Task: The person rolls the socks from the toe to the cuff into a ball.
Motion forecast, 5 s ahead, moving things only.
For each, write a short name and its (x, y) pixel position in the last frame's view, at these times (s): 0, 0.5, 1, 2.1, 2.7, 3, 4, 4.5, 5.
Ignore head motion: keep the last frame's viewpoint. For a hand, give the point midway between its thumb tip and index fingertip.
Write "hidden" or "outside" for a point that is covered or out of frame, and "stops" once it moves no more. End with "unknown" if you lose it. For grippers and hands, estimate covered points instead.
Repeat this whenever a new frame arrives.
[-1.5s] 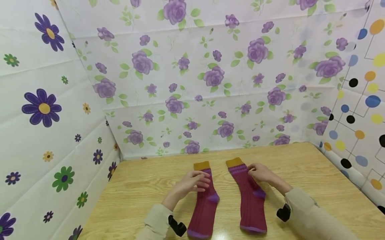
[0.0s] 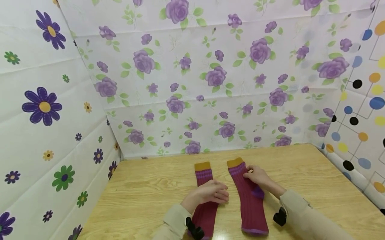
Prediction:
maroon sock with mustard cuff: (250, 197) (246, 197) (241, 194) (237, 189) (233, 184) (230, 183) (221, 189) (215, 192) (211, 193)
left hand: (224, 185) (225, 185) (227, 186) (233, 197) (226, 200) (221, 201) (210, 210) (204, 214) (198, 219)
right hand: (241, 173) (236, 167) (233, 166) (237, 154) (235, 151) (237, 150) (226, 158) (219, 160) (213, 159)

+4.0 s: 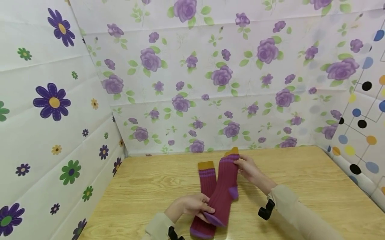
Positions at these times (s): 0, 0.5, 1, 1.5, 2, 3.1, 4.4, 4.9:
maroon sock with mustard cuff: (225, 189) (219, 192) (214, 192) (211, 192) (209, 193) (209, 196) stops
left hand: (213, 209) (207, 213) (201, 218) (196, 221) (193, 221) (189, 223) (198, 197) (197, 200)
right hand: (230, 158) (223, 159) (217, 158) (210, 160) (208, 162) (208, 174) (208, 184) (206, 191)

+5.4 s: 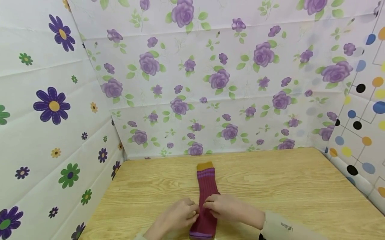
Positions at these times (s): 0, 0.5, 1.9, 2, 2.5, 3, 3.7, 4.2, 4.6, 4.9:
left hand: (196, 212) (196, 220) (198, 228) (198, 227) (200, 228) (199, 231) (201, 226) (199, 222) (199, 219) (201, 220)
right hand: (204, 207) (199, 222) (200, 228) (199, 227) (200, 227) (202, 227) (203, 229) (202, 224) (204, 221) (204, 220)

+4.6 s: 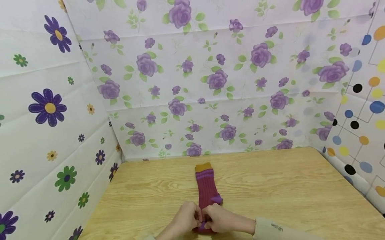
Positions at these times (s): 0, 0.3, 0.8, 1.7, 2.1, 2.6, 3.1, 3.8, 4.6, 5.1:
maroon sock with mustard cuff: (208, 196) (208, 196) (207, 195) (207, 195) (207, 193) (207, 192) (207, 191) (207, 189) stops
left hand: (198, 221) (200, 221) (200, 227) (202, 220) (202, 218) (200, 215) (199, 212) (200, 209) stops
right hand: (202, 222) (203, 221) (205, 218) (203, 216) (203, 221) (202, 218) (204, 214) (204, 211) (207, 207) (206, 206)

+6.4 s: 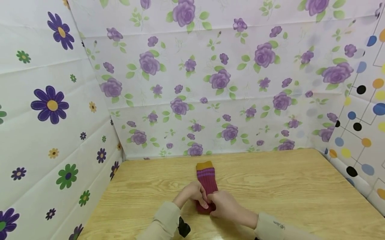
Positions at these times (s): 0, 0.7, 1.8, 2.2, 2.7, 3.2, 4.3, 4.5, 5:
left hand: (204, 202) (205, 197) (208, 201) (209, 198) (208, 194) stops
right hand: (207, 207) (210, 200) (208, 197) (208, 196) (210, 198) (211, 196) (213, 193) (213, 193) (216, 192)

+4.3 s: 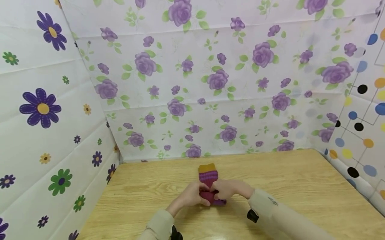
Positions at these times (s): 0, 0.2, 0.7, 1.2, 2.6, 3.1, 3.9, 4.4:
left hand: (208, 196) (208, 196) (208, 196) (208, 194) (206, 187) (207, 187) (206, 190) (205, 192)

